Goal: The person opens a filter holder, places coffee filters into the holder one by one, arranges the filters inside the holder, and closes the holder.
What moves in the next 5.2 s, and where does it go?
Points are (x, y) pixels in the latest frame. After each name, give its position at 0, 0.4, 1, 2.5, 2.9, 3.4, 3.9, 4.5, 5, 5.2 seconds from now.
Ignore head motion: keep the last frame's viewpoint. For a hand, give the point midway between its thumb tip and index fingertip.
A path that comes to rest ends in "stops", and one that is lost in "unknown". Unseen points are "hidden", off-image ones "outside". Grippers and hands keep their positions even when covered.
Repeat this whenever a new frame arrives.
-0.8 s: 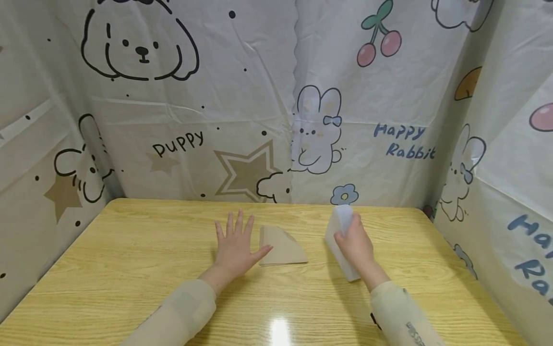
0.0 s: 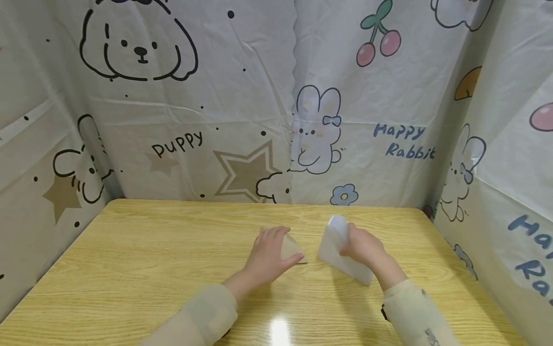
white plastic filter holder with translucent lid: (340, 252) (337, 260) (324, 269) (305, 270) (303, 269) (294, 267) (285, 266) (276, 263) (273, 262) (270, 262)
left hand: (290, 238) (300, 244) (307, 252) (285, 257) (284, 254) (273, 253) (262, 252) (251, 248) (246, 246) (241, 247)
right hand: (337, 239) (332, 251) (320, 261) (297, 248) (296, 246) (295, 243) (295, 240) stops

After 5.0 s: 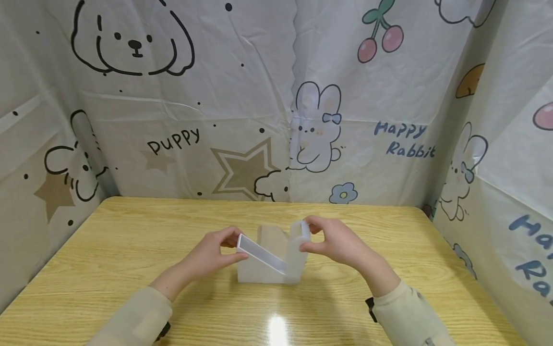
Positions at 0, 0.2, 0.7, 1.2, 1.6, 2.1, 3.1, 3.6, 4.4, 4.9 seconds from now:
white plastic filter holder with translucent lid: (271, 262) (268, 262) (261, 262) (260, 264) (257, 264) (257, 263) (258, 263) (261, 258) (266, 252) (266, 253)
stack of brown paper coffee filters: (275, 240) (275, 240) (275, 240) (275, 240) (275, 240) (275, 240) (292, 241) (319, 251) (327, 258) (329, 263)
left hand: (244, 246) (239, 247) (232, 248) (228, 249) (223, 248) (224, 248) (223, 248) (227, 243) (232, 238) (233, 238)
right hand: (293, 237) (294, 237) (291, 236) (299, 240) (303, 240) (309, 246) (308, 259) (331, 264) (333, 251) (338, 251)

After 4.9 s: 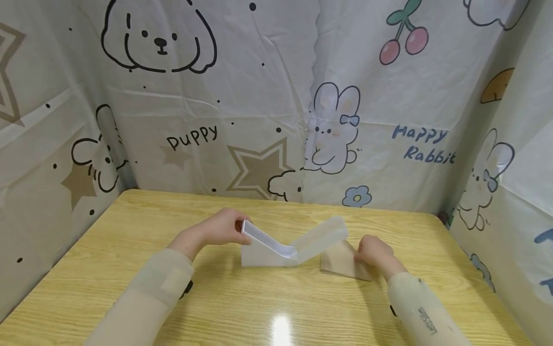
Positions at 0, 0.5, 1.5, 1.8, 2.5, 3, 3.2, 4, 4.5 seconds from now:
brown paper coffee filter: (342, 259) (349, 256) (363, 206) (358, 196) (325, 195) (309, 201) (306, 203) (297, 212) (292, 218)
right hand: (351, 254) (357, 251) (373, 209) (368, 200) (339, 198) (324, 203) (321, 206) (311, 213) (305, 217)

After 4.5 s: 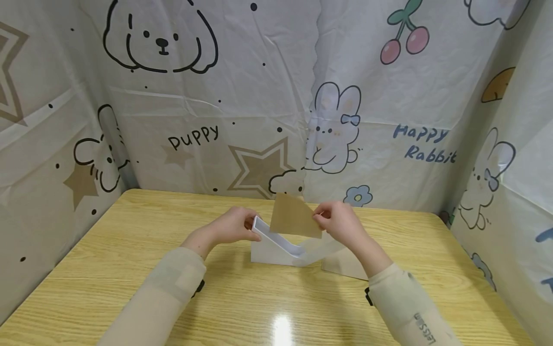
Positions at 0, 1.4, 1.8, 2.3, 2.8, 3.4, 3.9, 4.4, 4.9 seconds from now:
brown paper coffee filter: (293, 217) (283, 229) (281, 232) (280, 234) stops
right hand: (307, 217) (293, 227) (292, 230) (290, 231) (289, 235) (287, 237) (285, 239) (316, 200) (353, 239)

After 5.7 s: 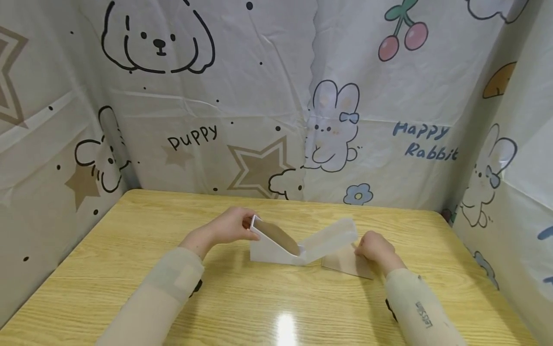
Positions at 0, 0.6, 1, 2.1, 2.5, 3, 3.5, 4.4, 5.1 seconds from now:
brown paper coffee filter: (345, 258) (353, 254) (358, 248) (364, 239) (366, 234) (369, 222) (368, 209) (349, 190) (319, 196)
right hand: (351, 250) (356, 245) (360, 236) (366, 228) (366, 224) (372, 217) (376, 205) (359, 189) (332, 196)

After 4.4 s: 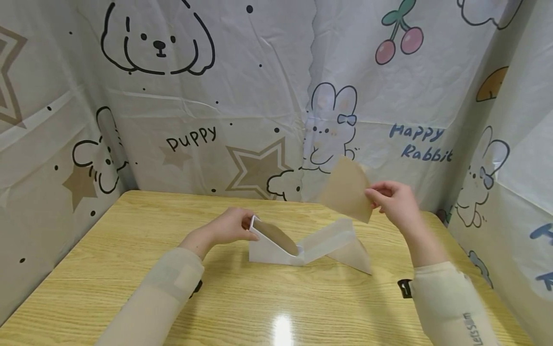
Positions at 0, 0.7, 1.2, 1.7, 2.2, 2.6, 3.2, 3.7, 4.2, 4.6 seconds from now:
brown paper coffee filter: (347, 191) (318, 196) (301, 205) (289, 212) (282, 221) (280, 226) (277, 231) (276, 234) stops
right hand: (357, 190) (330, 197) (313, 205) (301, 211) (293, 218) (290, 222) (286, 230) (283, 234) (280, 238) (279, 240)

